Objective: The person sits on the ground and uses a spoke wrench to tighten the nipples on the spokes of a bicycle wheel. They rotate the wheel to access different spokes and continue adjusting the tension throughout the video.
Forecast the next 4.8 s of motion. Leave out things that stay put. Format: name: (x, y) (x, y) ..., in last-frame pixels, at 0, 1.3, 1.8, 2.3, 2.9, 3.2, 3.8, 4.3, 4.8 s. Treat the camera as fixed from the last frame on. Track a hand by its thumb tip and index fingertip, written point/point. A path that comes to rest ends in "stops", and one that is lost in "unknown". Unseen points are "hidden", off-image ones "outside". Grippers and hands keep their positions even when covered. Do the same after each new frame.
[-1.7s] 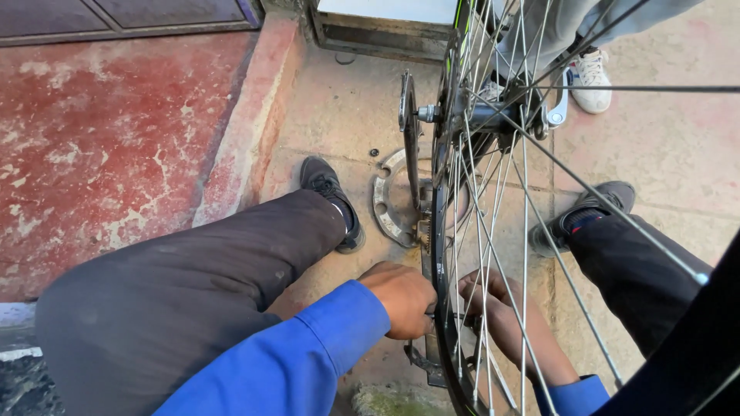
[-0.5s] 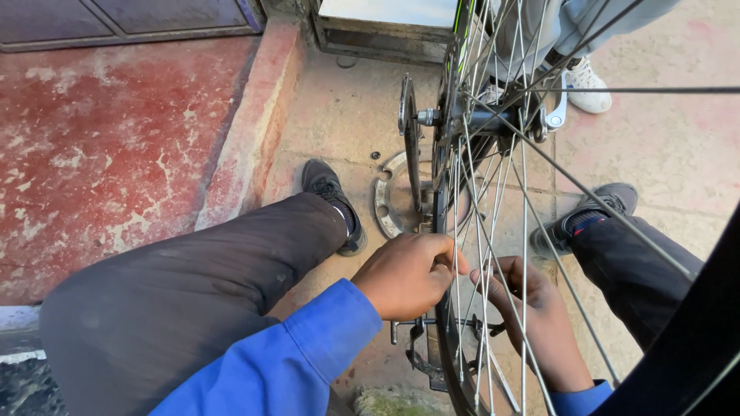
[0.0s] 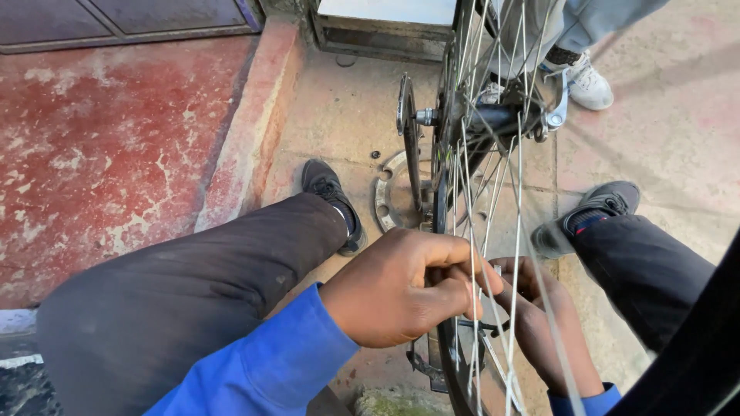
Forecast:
round silver spoke wrench: (499, 270) (526, 288) (531, 282) (531, 279) (529, 282) (532, 282) (516, 282) (548, 259) (552, 267)
left hand: (463, 295)/(485, 302) (396, 308)/(393, 317) (406, 312)/(395, 325) (424, 256)/(425, 257) (442, 231)/(440, 230) (453, 245)/(440, 241) (456, 248)/(438, 245) (441, 239)/(443, 226) (436, 246)/(451, 262)
right hand: (496, 281)/(488, 278) (503, 284)/(495, 288) (517, 283)/(502, 268) (531, 289)/(511, 262) (525, 287)/(504, 265) (526, 289)/(506, 267) (514, 285)/(503, 268) (554, 262)/(545, 243) (561, 267)/(548, 245)

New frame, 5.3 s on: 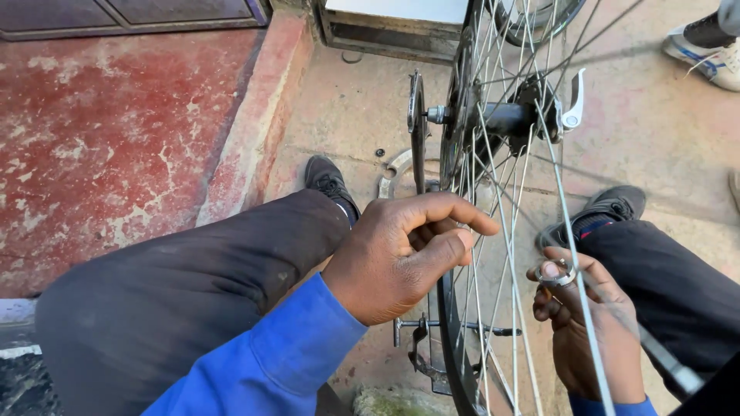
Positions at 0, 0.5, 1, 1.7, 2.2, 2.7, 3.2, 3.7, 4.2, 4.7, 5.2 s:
round silver spoke wrench: (556, 274) (552, 276) (547, 277) (540, 280) (538, 278) (540, 279) (539, 280) (539, 282) (529, 282) stops
left hand: (459, 239)/(490, 232) (477, 237)/(508, 179) (454, 221)/(448, 195) (475, 251)/(470, 274) (461, 244)/(461, 247) (436, 256)/(458, 235) (460, 264)/(467, 264) (461, 266)/(474, 266) (453, 263)/(463, 262) (447, 260)/(459, 256) (452, 267)/(454, 273)
right hand: (554, 267)/(550, 252) (550, 270)/(546, 253) (544, 275)/(542, 255) (544, 273)/(536, 257) (540, 273)/(532, 257) (540, 274)/(534, 260) (538, 278)/(533, 261) (535, 277)/(532, 260) (535, 277)/(526, 261) (532, 281)/(524, 262) (529, 282)/(522, 265)

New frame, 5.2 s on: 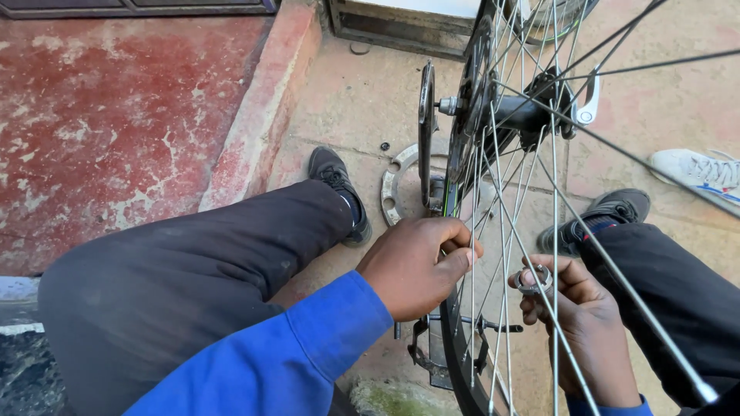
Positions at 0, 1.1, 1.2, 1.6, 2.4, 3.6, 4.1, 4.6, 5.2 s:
black spoked bicycle wheel: (518, 113) (515, 112) (514, 113) (513, 111) (508, 111) (501, 113) (498, 110) (497, 110) (504, 110)
round silver spoke wrench: (533, 280) (528, 280) (528, 280) (527, 278) (520, 286) hidden hidden (518, 297) (511, 290)
left hand: (462, 258)/(463, 265) (466, 280)/(459, 247) (466, 280)/(459, 246) (461, 268)/(457, 236) (466, 292)/(458, 266) (465, 303)/(459, 273) (464, 301)/(460, 272) (464, 301)/(459, 269) (463, 300)/(455, 278)

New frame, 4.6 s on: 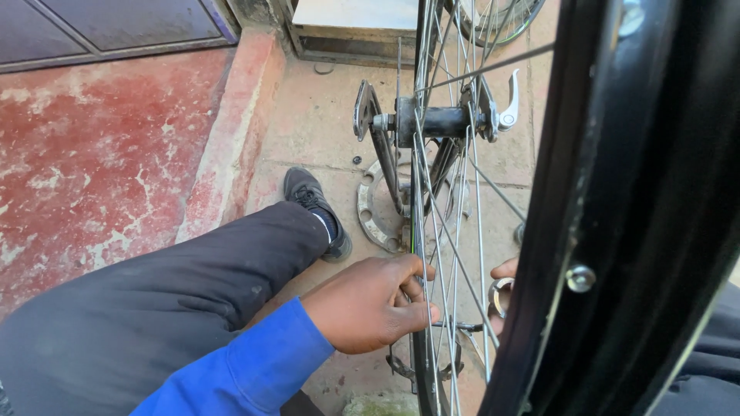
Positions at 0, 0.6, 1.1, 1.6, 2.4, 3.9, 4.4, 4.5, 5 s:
black spoked bicycle wheel: (444, 122) (450, 122) (465, 120) stops
round silver spoke wrench: (502, 297) (485, 294) (468, 307) (459, 327) (452, 340) (446, 343) (445, 344) (447, 346) (464, 310)
left hand: (430, 314)/(429, 280) (430, 313)/(424, 290) (445, 317)/(437, 283) (441, 319)/(438, 283) (448, 319)/(442, 288) (445, 323)/(439, 299) (443, 328)/(440, 292) (437, 335)/(440, 281) (428, 281)/(430, 289)
right hand: (521, 397)/(510, 373) (494, 290)/(486, 275) (475, 313)/(466, 298) (465, 333)/(455, 330) (460, 343)/(445, 341) (449, 346)/(442, 341) (455, 338)/(446, 345) (453, 341)/(442, 342) (473, 308)/(466, 298)

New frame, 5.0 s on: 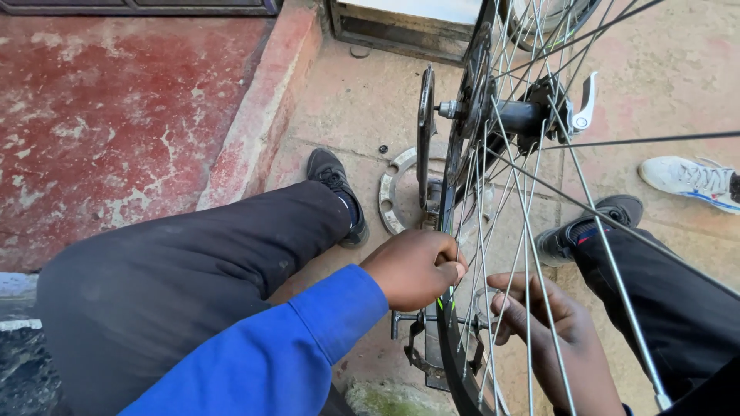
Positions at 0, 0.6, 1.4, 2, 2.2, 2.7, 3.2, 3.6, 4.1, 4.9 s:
round silver spoke wrench: (486, 304) (478, 312) (467, 311) (469, 316) (465, 316) (462, 319) (467, 324) (468, 327) (468, 325) (468, 319)
left hand: (456, 270)/(455, 279) (469, 282)/(464, 269) (471, 286)/(471, 286) (470, 286)/(471, 286) (471, 287)/(471, 288) (471, 287)/(470, 287) (474, 287)/(474, 291) (474, 302)/(473, 301) (466, 299)/(469, 306) (475, 275)/(452, 237)
right hand: (496, 303)/(489, 292) (488, 310)/(479, 300) (477, 313)/(471, 304) (471, 329)/(462, 308) (464, 330)/(462, 319) (455, 337)/(466, 333) (454, 340)/(503, 372) (449, 347)/(481, 350) (459, 339)/(474, 331) (463, 335)/(469, 338)

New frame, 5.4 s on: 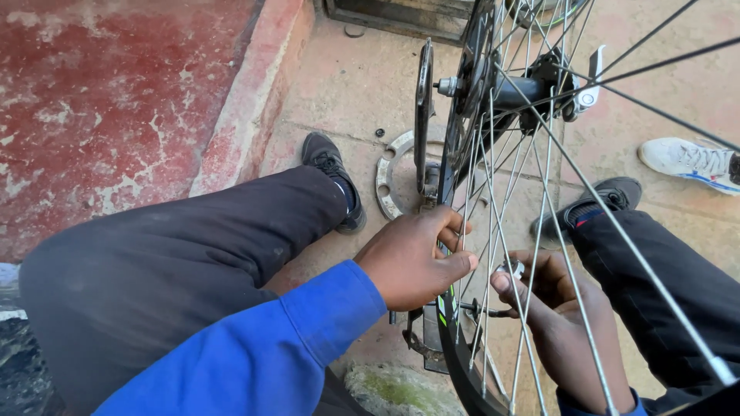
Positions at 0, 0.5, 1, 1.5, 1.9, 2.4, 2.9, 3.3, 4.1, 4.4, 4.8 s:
left hand: (469, 262)/(462, 233) (458, 247)/(455, 218) (482, 267)/(466, 247) (499, 272)/(485, 259) (468, 266)/(462, 227) (507, 258)/(484, 270) (442, 161)/(459, 195) (452, 172)/(458, 198) (460, 176)/(460, 206) (478, 192)/(498, 174) (480, 208)/(528, 167)
right hand: (499, 280)/(504, 268) (496, 286)/(502, 267) (505, 286)/(510, 267) (505, 290)/(504, 269) (499, 289)/(501, 271) (512, 286)/(511, 266) (514, 279)/(518, 266) (514, 283)/(517, 263) (512, 287)/(518, 272) (514, 290)/(519, 272) (513, 284)/(517, 266)

